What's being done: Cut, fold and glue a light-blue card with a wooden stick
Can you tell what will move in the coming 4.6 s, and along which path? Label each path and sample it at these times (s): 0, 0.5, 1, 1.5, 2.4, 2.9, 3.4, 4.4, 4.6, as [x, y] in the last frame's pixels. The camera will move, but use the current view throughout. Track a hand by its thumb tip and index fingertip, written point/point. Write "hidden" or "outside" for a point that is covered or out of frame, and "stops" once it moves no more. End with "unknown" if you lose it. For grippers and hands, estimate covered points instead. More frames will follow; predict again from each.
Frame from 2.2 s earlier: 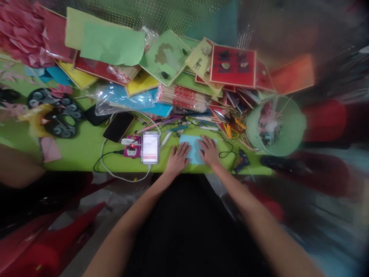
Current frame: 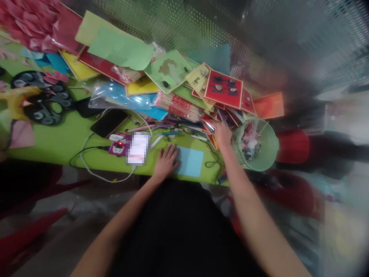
thin wooden stick: hidden [190, 152] [181, 152] [181, 151] [187, 152] [187, 152] [187, 153] [185, 148] [185, 148]
right hand: [218, 127]/[215, 128] [203, 154]/[200, 154] [193, 155]/[189, 154] [193, 155]/[188, 154] [200, 155]/[196, 152] [201, 157]/[198, 157] [201, 157]/[198, 157] [194, 165]/[192, 156] [194, 164]/[192, 156]

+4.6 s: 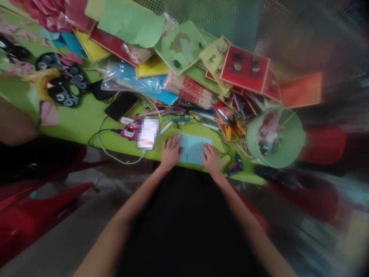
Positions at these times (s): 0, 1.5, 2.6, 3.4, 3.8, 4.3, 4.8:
teal pen: [180, 120] [191, 148] [180, 119] [184, 116] stops
purple pen: hidden hidden hidden hidden hidden [179, 127] [170, 130]
left hand: [182, 147]/[181, 136] [182, 148]/[185, 141] [170, 126]/[175, 118] [179, 111]/[182, 113] [178, 109]/[181, 110] [177, 131]/[177, 129] [166, 140]/[171, 127]
right hand: [203, 153]/[201, 145] [194, 150]/[193, 148] [198, 147]/[197, 143] [201, 152]/[200, 149] [204, 151]/[203, 148] [219, 127]/[215, 122] [218, 121]/[214, 121]

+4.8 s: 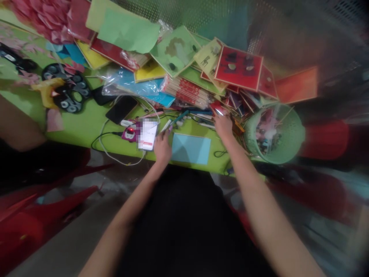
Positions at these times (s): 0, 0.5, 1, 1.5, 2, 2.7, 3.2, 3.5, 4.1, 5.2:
thin wooden stick: hidden [215, 136] [208, 155] stops
purple pen: [169, 131] [167, 136] [167, 136] [167, 136] [167, 136] [167, 136] [170, 131] [169, 131] [202, 148] [224, 145]
left hand: [166, 141]/[170, 128] [184, 146]/[187, 137] [200, 154]/[207, 148] [201, 154]/[209, 148] [201, 155]/[208, 148] [204, 156]/[209, 148] [170, 139]/[170, 131] [165, 139]/[166, 137] [196, 153]/[196, 158] [200, 153]/[208, 148]
right hand: [216, 120]/[212, 120] [214, 150]/[214, 150] [206, 167]/[205, 165] [206, 167]/[205, 164] [206, 166]/[205, 164] [209, 161]/[209, 160] [213, 152]/[213, 152] [209, 151]/[208, 150] [205, 141]/[201, 146] [226, 143]/[224, 143]

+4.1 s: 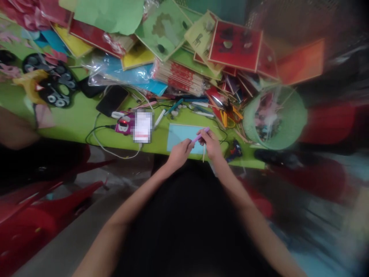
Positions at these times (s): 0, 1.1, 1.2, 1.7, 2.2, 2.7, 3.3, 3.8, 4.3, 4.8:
purple pen: [199, 137] [222, 133] [222, 134] [222, 134] [220, 134] [218, 133] [217, 133] [216, 133] [216, 135] [216, 136]
left hand: [193, 143]/[193, 147] [197, 143]/[206, 138] stops
right hand: [200, 129]/[197, 135] [224, 131]/[222, 132] [223, 131]/[222, 132] [223, 131]/[220, 132] [221, 130]/[218, 132] [217, 130]/[215, 131] [216, 130]/[214, 131] [215, 130]/[214, 131] [214, 132]/[213, 135] [214, 133]/[213, 135]

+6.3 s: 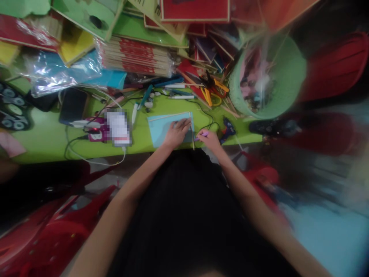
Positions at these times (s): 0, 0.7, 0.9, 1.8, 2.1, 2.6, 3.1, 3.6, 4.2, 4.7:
thin wooden stick: [172, 115] [172, 115] [172, 115] [172, 115] [172, 115] [171, 113] [155, 89] [147, 95] stops
thin wooden stick: [192, 132] [192, 132] [192, 132] [192, 132] [192, 132] [190, 130] [189, 106] [185, 102] [180, 97] [180, 97]
purple pen: [202, 135] [201, 124] [197, 124] [180, 117] [168, 92] [167, 91] hidden hidden hidden hidden
orange-handled pliers: [210, 94] [210, 94] [210, 94] [210, 94] [210, 94] [210, 94] [210, 94] [210, 94] [208, 90] [181, 78]
left hand: [183, 132]/[193, 124] [185, 129]/[186, 124] [184, 129]/[184, 129] [174, 127]/[171, 117] [156, 124]/[156, 118] [153, 118]/[156, 119] [146, 103]/[148, 102] [163, 122]/[162, 116] [163, 124]/[164, 118] [163, 126]/[166, 118]
right hand: [198, 136]/[198, 139] [197, 121]/[199, 124] [192, 122]/[194, 125] [169, 116]/[175, 119] [167, 91]/[173, 92] [187, 142]/[192, 143] [197, 122]/[198, 122] [204, 114]/[202, 111] [207, 102]/[209, 100] [192, 87]/[190, 88]

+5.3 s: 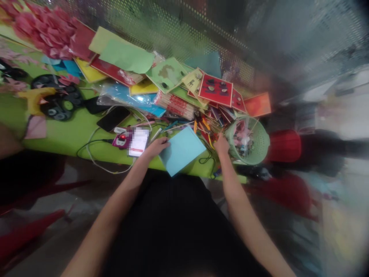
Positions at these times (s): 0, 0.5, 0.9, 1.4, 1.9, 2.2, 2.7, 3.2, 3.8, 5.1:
yellow-handled scissors: [219, 143] [227, 159] [220, 167] [216, 168] [216, 167] stops
right hand: [217, 143]/[218, 136] [222, 158]/[220, 150] [214, 168]/[212, 161] [210, 171]/[208, 162] [211, 171]/[209, 162] [212, 171]/[210, 163] [212, 170]/[210, 163] [213, 170]/[211, 163] [212, 169]/[212, 164] [209, 167]/[210, 162]

